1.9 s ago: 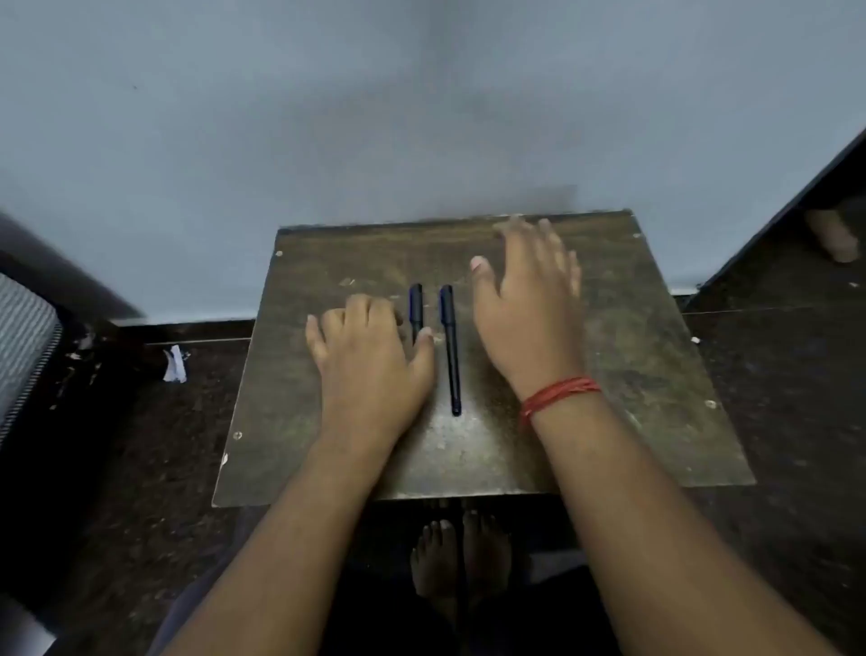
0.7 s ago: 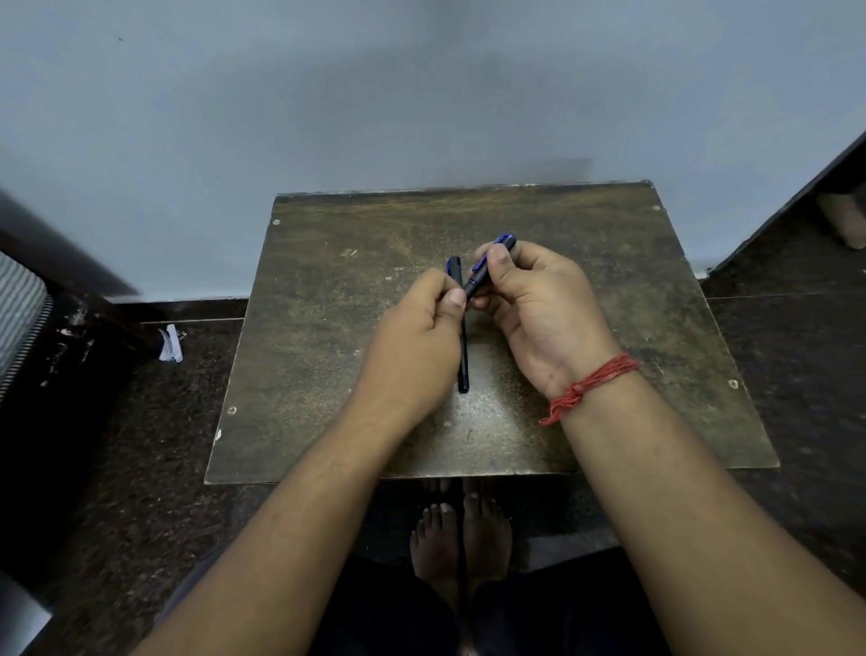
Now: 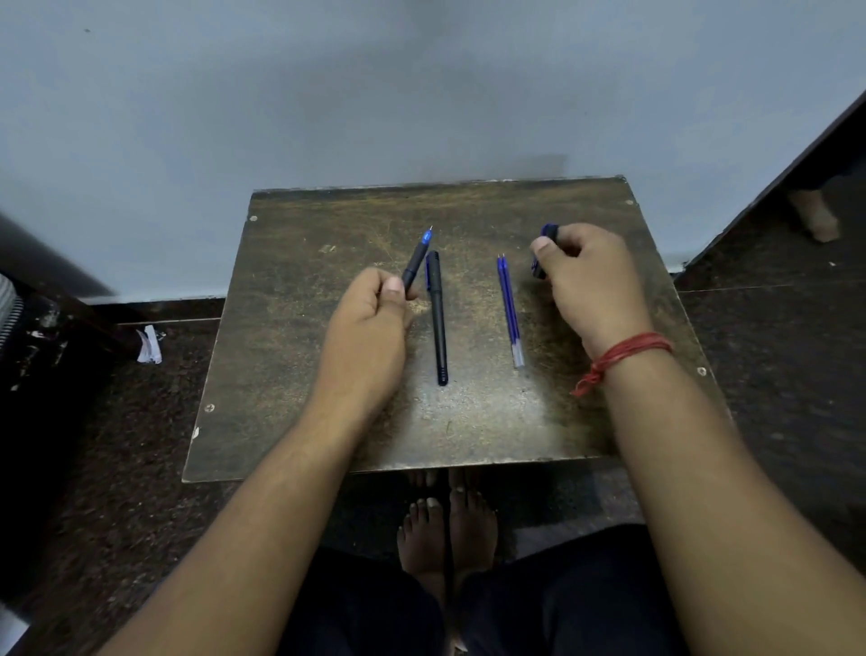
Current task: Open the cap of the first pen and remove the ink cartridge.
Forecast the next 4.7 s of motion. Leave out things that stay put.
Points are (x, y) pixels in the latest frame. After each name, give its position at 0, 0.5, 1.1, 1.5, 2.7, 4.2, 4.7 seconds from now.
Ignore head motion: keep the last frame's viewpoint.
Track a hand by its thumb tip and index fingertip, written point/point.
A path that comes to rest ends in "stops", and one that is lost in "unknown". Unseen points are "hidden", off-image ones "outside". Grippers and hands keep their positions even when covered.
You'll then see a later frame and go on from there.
black pen barrel: (405, 285) (411, 287) (437, 293) stops
black pen cap with blue clip: (545, 246) (534, 277) hidden hidden hidden hidden hidden
black and blue pen grip tip: (421, 252) (427, 256) (461, 262) stops
left hand: (393, 276)/(410, 304) (402, 278)/(414, 310) (429, 281)/(437, 318) (428, 277)/(447, 305) (422, 278)/(437, 309) (426, 281)/(443, 309) (427, 280)/(444, 309)
right hand: (538, 236)/(530, 250) (530, 269)/(548, 273) (445, 252)/(450, 274) (446, 252)/(450, 260) (460, 260)/(448, 249) (452, 245)/(456, 249) (446, 253)/(458, 257)

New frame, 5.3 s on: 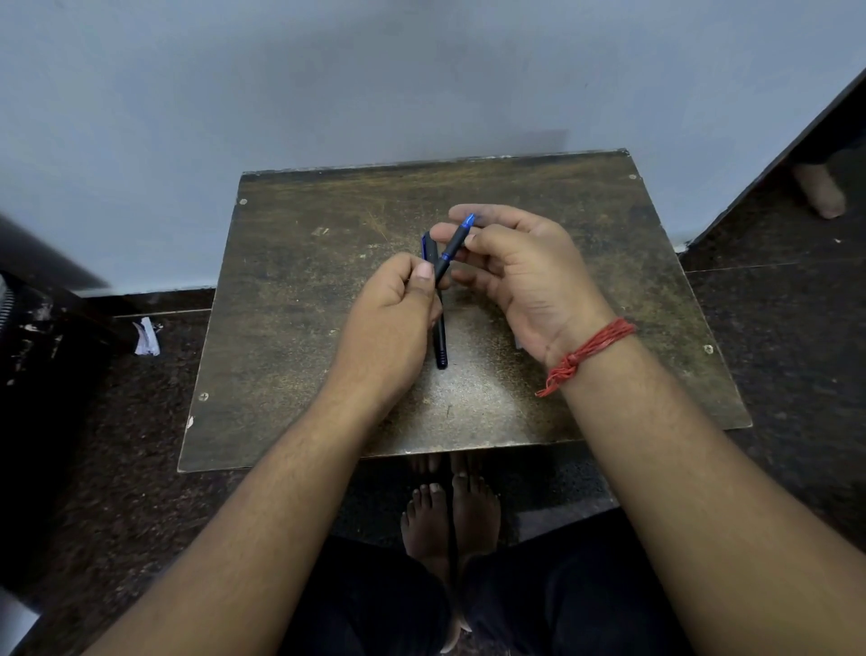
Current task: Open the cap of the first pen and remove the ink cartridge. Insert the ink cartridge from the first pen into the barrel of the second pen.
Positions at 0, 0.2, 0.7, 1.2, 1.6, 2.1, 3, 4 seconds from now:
black pen barrel: (437, 276) (435, 276) (439, 277) (442, 275) (422, 264) (426, 266) (445, 274) (429, 270)
black and blue pen grip tip: (459, 237) (459, 234) (482, 212) (563, 168) (560, 239) hidden hidden (562, 266)
blue ink cartridge: hidden hidden (455, 251) (475, 232) (451, 217) (454, 220) (498, 216) (586, 275)
left hand: (425, 261)/(443, 290) (424, 259)/(445, 287) (427, 259)/(451, 285) (427, 265)/(459, 267) (410, 258)/(441, 259) (408, 257)/(440, 259) (430, 265)/(459, 270) (415, 260)/(429, 288)
right hand: (468, 242)/(452, 219) (444, 225)/(461, 229) (484, 219)/(481, 200) (560, 168)/(575, 160) (558, 237)/(566, 237) (558, 198)/(561, 212) (495, 206)/(504, 229) (588, 247)/(591, 239)

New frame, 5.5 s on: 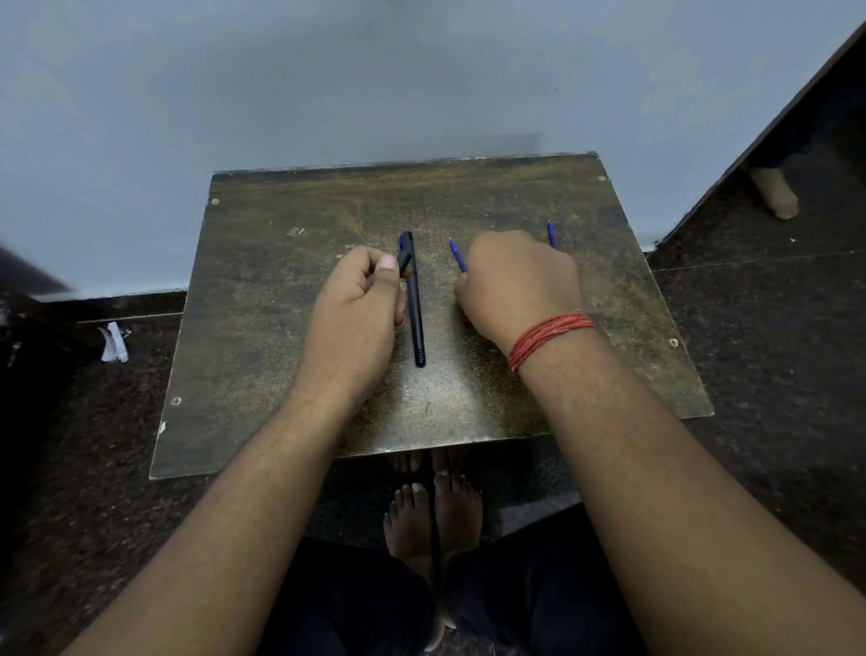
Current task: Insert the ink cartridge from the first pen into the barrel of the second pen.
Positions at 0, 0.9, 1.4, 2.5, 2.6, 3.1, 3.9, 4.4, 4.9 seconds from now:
black and blue pen grip tip: (536, 264) (536, 264) (536, 264) (536, 264) (536, 264) (536, 264) (536, 264) (532, 254) (528, 244)
blue ink cartridge: (461, 266) (451, 252) (480, 218) (429, 236) (432, 232) (430, 237) stops
right hand: (477, 263)/(476, 270) (452, 245)/(460, 243) (481, 209)/(485, 204) (447, 209)/(448, 219) (456, 203)/(457, 216) (449, 206)/(447, 224) (531, 191)/(533, 189) (537, 235)/(540, 230) (536, 242)/(547, 223)

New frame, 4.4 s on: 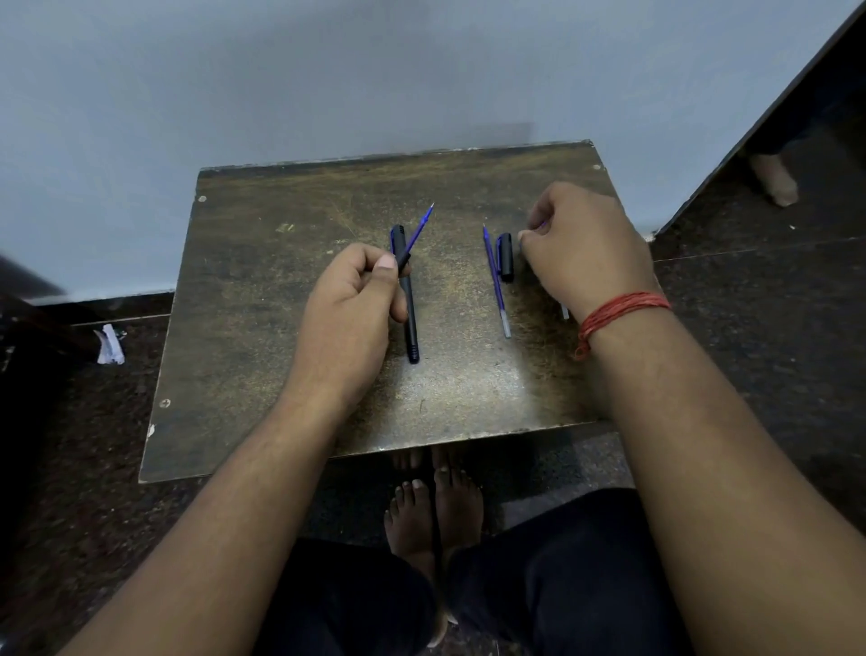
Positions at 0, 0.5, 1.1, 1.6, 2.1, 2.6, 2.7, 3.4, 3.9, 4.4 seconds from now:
black and blue pen grip tip: (527, 245) (523, 235) (484, 192) (467, 196) (428, 228) (428, 237) stops
blue ink cartridge: (418, 231) (419, 232) (428, 236) (434, 240) hidden hidden hidden hidden hidden hidden
left hand: (387, 254)/(400, 281) (385, 254)/(400, 285) (398, 259)/(413, 281) stops
right hand: (532, 225)/(535, 221) (531, 233)/(541, 213) (490, 188)/(489, 185) (476, 195)/(476, 192) (437, 225)/(433, 220) (434, 235)/(427, 233) (431, 232)/(430, 235) (427, 222)/(428, 230) (442, 211)/(435, 215) (429, 211)/(439, 224)

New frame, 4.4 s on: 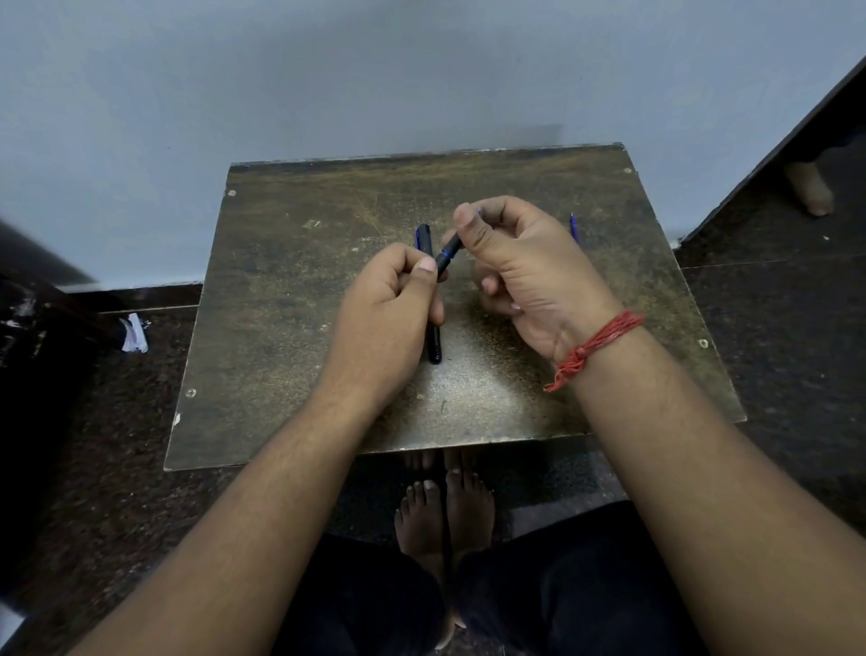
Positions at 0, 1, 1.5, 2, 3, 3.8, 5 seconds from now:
black pen barrel: (440, 266) (434, 264) (433, 263) (432, 262) (439, 255) (426, 253) (444, 263)
black pen cap with blue clip: hidden hidden hidden hidden hidden (528, 255) (508, 192)
black and blue pen grip tip: (460, 237) (454, 232) (453, 229) (452, 228) (463, 228) (442, 223) (463, 236)
left hand: (426, 257)/(440, 285) (424, 253)/(437, 281) (421, 252)/(436, 277) (420, 249)/(433, 278) (434, 252)/(439, 276) (412, 248)/(425, 277) (434, 256)/(445, 282)
right hand: (458, 211)/(467, 225) (457, 231)/(463, 223) (459, 235)/(448, 217) (456, 234)/(442, 214) (451, 229)/(453, 228) (529, 235)/(542, 236) (511, 188)/(522, 187)

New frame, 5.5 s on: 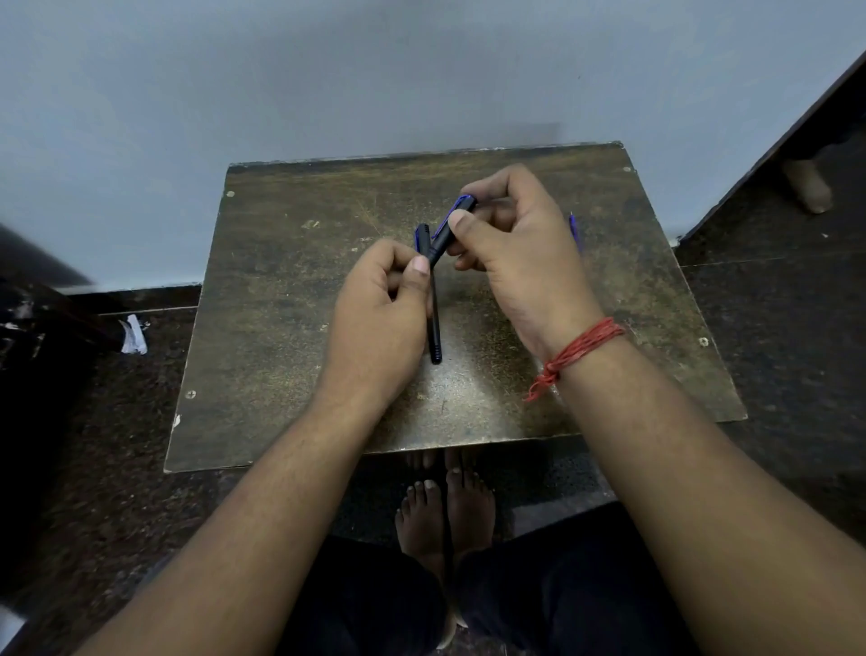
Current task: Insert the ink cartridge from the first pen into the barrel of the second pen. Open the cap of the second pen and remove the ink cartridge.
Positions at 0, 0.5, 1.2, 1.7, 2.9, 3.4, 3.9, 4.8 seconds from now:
black pen barrel: (432, 260) (423, 253) (484, 282) (473, 296) (473, 296) (473, 296) (473, 296) hidden
black pen cap with blue clip: (455, 220) (441, 211) (478, 224) (462, 248) (462, 248) (462, 248) hidden hidden
black pen: (432, 296) (432, 296) (432, 296) (432, 296) (401, 268) (445, 259) (448, 256) (382, 239)
black pen cap with blue clip: (422, 239) (422, 239) (422, 239) (422, 239) (412, 221) (473, 205) (482, 211) (440, 248)
left hand: (419, 257)/(429, 282) (411, 250)/(426, 268) (374, 242)/(381, 244) (411, 263)/(406, 264) (407, 266)/(394, 281) (444, 268)/(442, 261) (445, 252)/(449, 277) (374, 233)/(401, 255)
right hand: (456, 219)/(468, 206) (436, 220)/(449, 179) (476, 233)/(490, 230) (480, 207)/(496, 205) (485, 203)/(491, 197) (444, 204)/(454, 218) (459, 202)/(462, 222) (432, 248)/(449, 222)

